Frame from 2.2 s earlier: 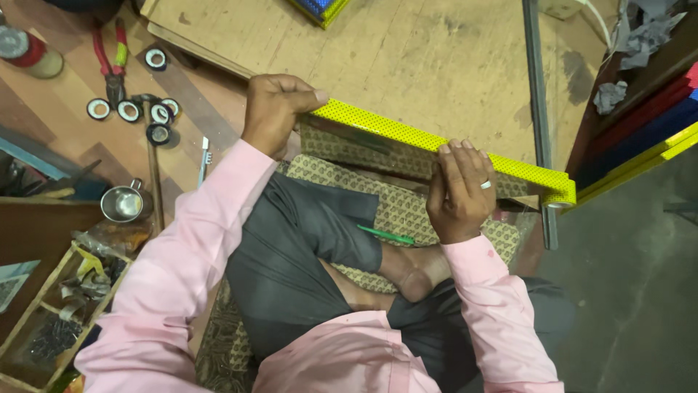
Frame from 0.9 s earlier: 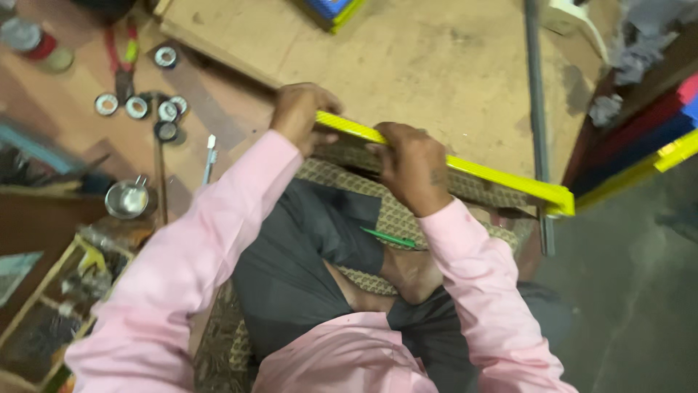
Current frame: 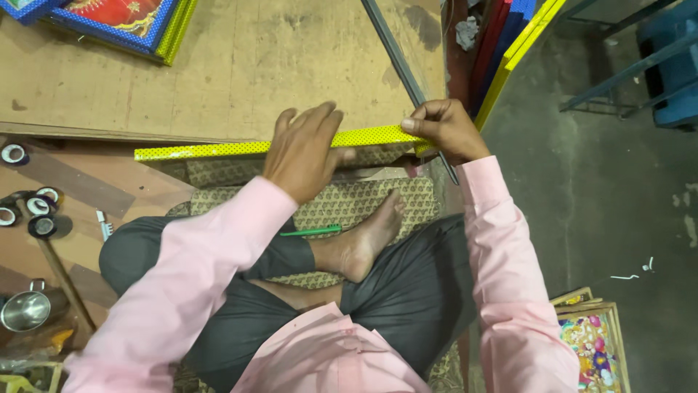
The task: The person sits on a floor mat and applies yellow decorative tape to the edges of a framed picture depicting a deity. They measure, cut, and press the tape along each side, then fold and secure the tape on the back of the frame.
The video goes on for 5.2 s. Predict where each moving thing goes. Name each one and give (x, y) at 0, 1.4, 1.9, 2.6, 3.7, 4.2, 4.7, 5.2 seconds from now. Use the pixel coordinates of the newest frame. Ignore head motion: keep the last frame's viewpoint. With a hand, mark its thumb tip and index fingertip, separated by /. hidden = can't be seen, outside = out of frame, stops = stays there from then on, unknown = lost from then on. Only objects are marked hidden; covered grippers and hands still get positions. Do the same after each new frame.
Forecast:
framed deity picture with yellow border: (286, 162) (278, 155) (275, 151) (266, 156) (291, 102) (293, 90) stops
yellow decorative tape roll: (425, 148) hidden hidden hidden (358, 195) (358, 195) (360, 187) (332, 203)
left hand: (347, 154)/(336, 120) (364, 116)/(350, 114) (354, 136)/(357, 130) (166, 154)/(147, 137) (231, 154)/(238, 156) (227, 149)/(213, 151) (360, 212)/(358, 191) (336, 217)/(331, 212)
right hand: (405, 124)/(410, 130) (381, 141)/(377, 124) (378, 141)/(371, 123) (363, 145)/(361, 130) (373, 163)/(364, 161) (372, 154)/(360, 154) (373, 155)/(360, 157) (364, 159)/(357, 158)

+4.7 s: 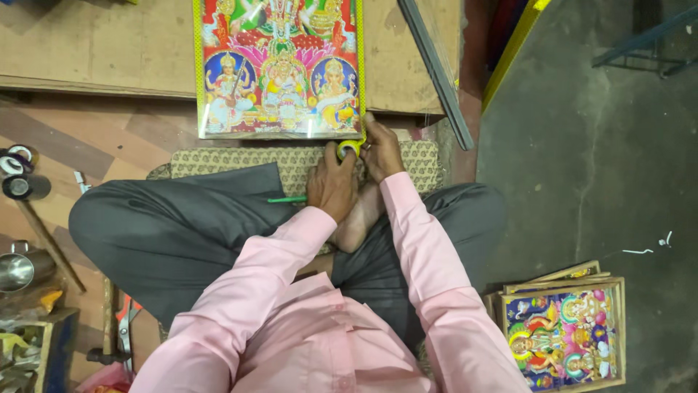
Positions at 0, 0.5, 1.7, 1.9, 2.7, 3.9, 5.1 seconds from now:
framed deity picture with yellow border: (280, 38) (279, 36) (276, 43) (277, 43) (269, 18) (274, 45) (282, 50)
yellow decorative tape roll: (348, 151) (315, 168) (246, 256) (341, 275) (345, 272) (168, 135) hidden
left hand: (354, 177)/(352, 154) (327, 182)/(322, 177) (271, 271)/(268, 269) (355, 312)/(369, 287) (362, 300)/(372, 280) (210, 142)/(196, 125) (201, 126)/(195, 121)
right hand: (370, 112)/(355, 114) (359, 117)/(352, 115) (366, 147)/(362, 120) (373, 144)/(362, 120) (363, 89)/(364, 87) (364, 140)/(367, 121) (365, 130)/(368, 127)

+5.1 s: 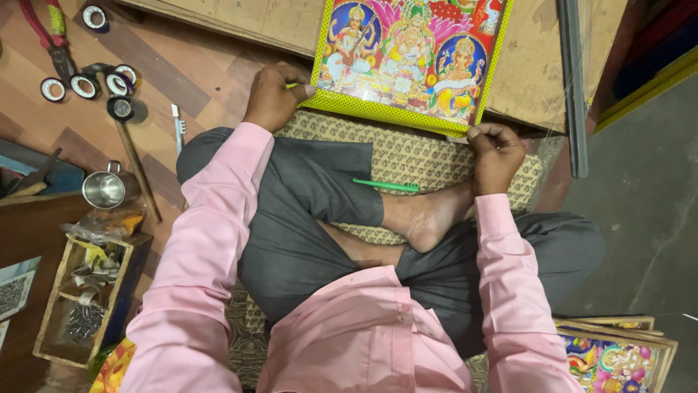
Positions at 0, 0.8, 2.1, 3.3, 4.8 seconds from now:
framed deity picture with yellow border: (418, 27) (415, 18) (416, 7) outside outside
yellow decorative tape roll: hidden hidden hidden (347, 122) (251, 6)
left hand: (311, 90)/(305, 84) (309, 92)/(303, 86) (325, 104)/(325, 104) (362, 110)/(364, 106) (304, 41)/(292, 10)
right hand: (473, 132)/(478, 130) (473, 129)/(481, 124) (349, 139)/(347, 101) (384, 170)/(392, 145) (529, 82)/(545, 71)

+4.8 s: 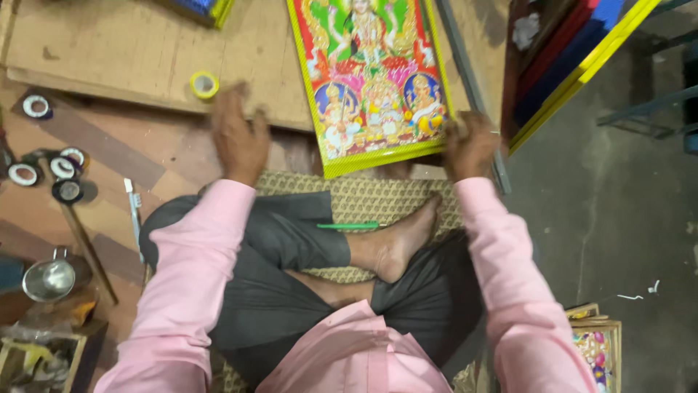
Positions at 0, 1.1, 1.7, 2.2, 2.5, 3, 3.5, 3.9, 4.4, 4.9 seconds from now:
framed deity picture with yellow border: (368, 60) (425, 100) (496, 96) (387, 144) (399, 157) (399, 164) (392, 166) (394, 161) (402, 166) (410, 163)
left hand: (258, 112)/(245, 88) (415, 186)/(419, 191) (393, 95)/outside (303, 151)/(289, 128) (287, 140)/(286, 119) (295, 124)/(293, 123) (288, 126)/(287, 126) (412, 155)/(393, 124) (431, 138)/(405, 134) (437, 131)/(411, 125)
right hand: (452, 126)/(462, 117) (433, 180)/(432, 166) (640, 191)/(630, 153) (501, 144)/(503, 122) (515, 150)/(523, 134) (541, 140)/(533, 143) (534, 146)/(526, 152) (529, 148)/(521, 153) (533, 147)/(521, 158) (544, 182)/(577, 159)

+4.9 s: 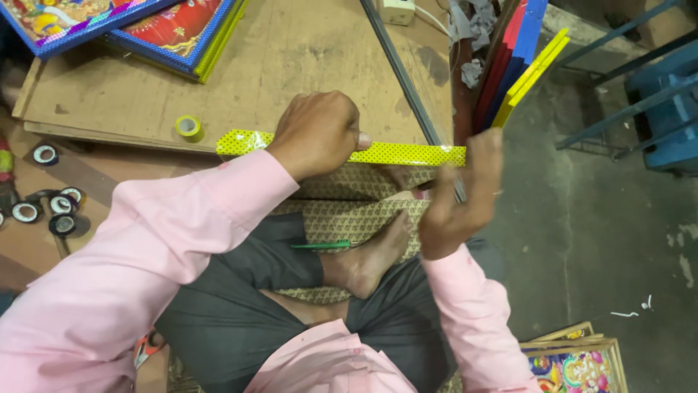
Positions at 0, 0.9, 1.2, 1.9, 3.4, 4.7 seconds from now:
framed deity picture with yellow border: (349, 170) (323, 167) (316, 164) (327, 166) (326, 176) (323, 167)
left hand: (368, 141)/(347, 138) (250, 126)/(248, 134) (251, 122)/(249, 133) (248, 121)/(250, 123) (419, 175)/(432, 160) (445, 179)/(448, 166)
right hand: (452, 171)/(473, 149) (363, 165)/(363, 151) (349, 168)/(349, 152) (305, 156)/(304, 138) (452, 177)/(440, 160) (398, 179)/(399, 171)

